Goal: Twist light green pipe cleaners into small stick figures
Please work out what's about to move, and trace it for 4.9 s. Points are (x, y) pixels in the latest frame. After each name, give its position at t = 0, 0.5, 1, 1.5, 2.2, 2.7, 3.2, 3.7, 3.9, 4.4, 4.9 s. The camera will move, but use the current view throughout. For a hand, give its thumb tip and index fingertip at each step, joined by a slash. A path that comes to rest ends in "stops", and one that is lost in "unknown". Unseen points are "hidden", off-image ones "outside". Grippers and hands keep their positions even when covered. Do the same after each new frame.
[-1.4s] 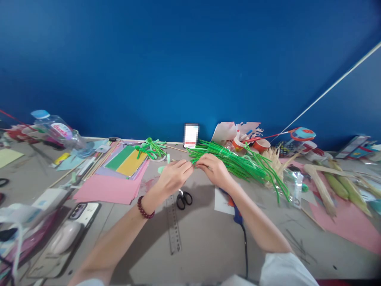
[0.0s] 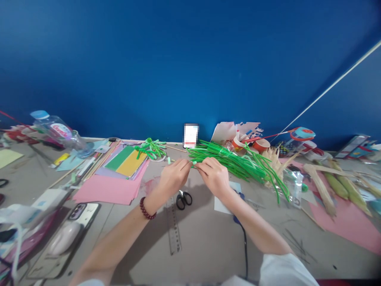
light green pipe cleaner stick figure: (183, 164) (182, 166) (187, 165) (188, 169) (187, 164) (185, 164) (188, 168) (191, 169) (189, 166) stops
left hand: (186, 167)/(191, 168) (188, 170)/(189, 174) (192, 168)/(192, 170) (195, 173)/(196, 173) (189, 164)/(191, 166) (186, 167)/(190, 168) (190, 173)/(192, 175) (189, 172)/(195, 171) (189, 168)/(193, 166) (187, 168)/(191, 169) (191, 171)/(194, 173)

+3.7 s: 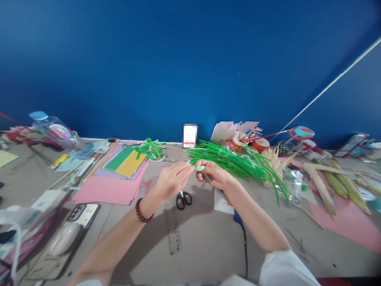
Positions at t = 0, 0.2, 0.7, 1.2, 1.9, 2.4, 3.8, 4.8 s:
light green pipe cleaner stick figure: (190, 168) (188, 166) (185, 164) (186, 166) (188, 165) (184, 163) stops
left hand: (188, 171)/(195, 170) (188, 168)/(192, 166) (186, 168)/(190, 169) (190, 171)/(193, 172) (189, 167)/(192, 173) (187, 164)/(189, 166) (190, 169)/(195, 169) (189, 170)/(197, 166)
right hand: (197, 169)/(198, 169) (195, 165)/(198, 169) (199, 168)/(195, 170) (198, 163)/(198, 166) (197, 168)/(198, 170) (192, 165)/(192, 170) (199, 160)/(199, 162) (197, 161)/(199, 165)

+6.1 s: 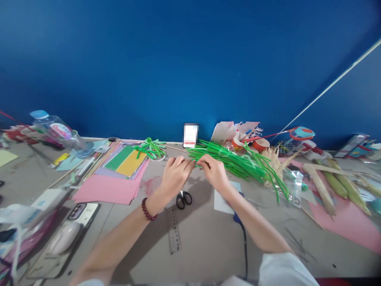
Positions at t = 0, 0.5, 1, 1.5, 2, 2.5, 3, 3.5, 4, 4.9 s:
left hand: (190, 168)/(194, 163) (188, 166)/(189, 170) (190, 170)/(195, 168) (190, 168)/(191, 168) (189, 172)/(195, 172) (181, 169)/(195, 160) (187, 169)/(198, 159) (188, 166)/(190, 169) (189, 167)/(190, 172) (191, 169)/(189, 173)
right hand: (198, 162)/(198, 166) (195, 166)/(195, 170) (195, 167)/(198, 171) (196, 167)/(194, 171) (197, 168)/(199, 176) (197, 163)/(197, 169) (197, 165)/(197, 169) (194, 169)/(194, 172) (195, 168)/(196, 174) (194, 171)/(196, 177)

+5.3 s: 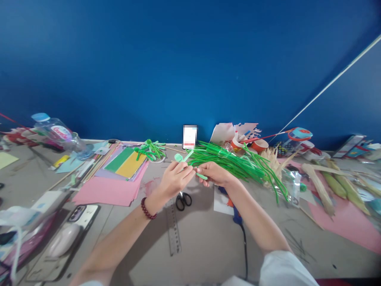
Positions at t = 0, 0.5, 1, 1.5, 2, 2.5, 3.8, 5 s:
left hand: (190, 171)/(194, 171) (187, 169)/(190, 172) (189, 172)/(191, 173) (188, 169)/(195, 164) (189, 169)/(189, 171) (188, 173)/(196, 168) (191, 175)/(193, 178) (188, 171)/(193, 172)

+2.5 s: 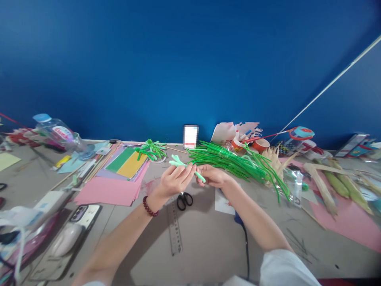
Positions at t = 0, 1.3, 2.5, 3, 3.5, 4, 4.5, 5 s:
left hand: (189, 173)/(198, 168) (192, 175)/(194, 178) (189, 171)/(194, 172) (190, 170)/(194, 168) (190, 169)/(191, 174) stops
right hand: (197, 170)/(199, 178) (195, 170)/(202, 177) (195, 168)/(199, 176) (196, 165)/(198, 170) (193, 170)/(197, 175) stops

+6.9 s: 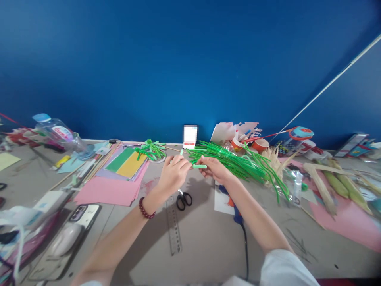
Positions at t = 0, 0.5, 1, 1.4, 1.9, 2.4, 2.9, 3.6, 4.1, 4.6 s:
left hand: (189, 167)/(191, 168) (188, 166)/(190, 168) (190, 171)/(191, 174) (186, 160)/(183, 148) (189, 159)/(188, 162) (185, 156)/(183, 160) (185, 157)/(183, 161) (189, 159)/(187, 164) (189, 158)/(186, 165) (193, 167)/(192, 167)
right hand: (199, 158)/(198, 165) (194, 169)/(191, 167) (194, 175)/(196, 175) (195, 171)/(197, 169) (193, 172)/(196, 171) (197, 164)/(194, 168) (189, 174)/(190, 176) (191, 169)/(191, 173) (192, 171)/(191, 174) (192, 181)/(195, 179)

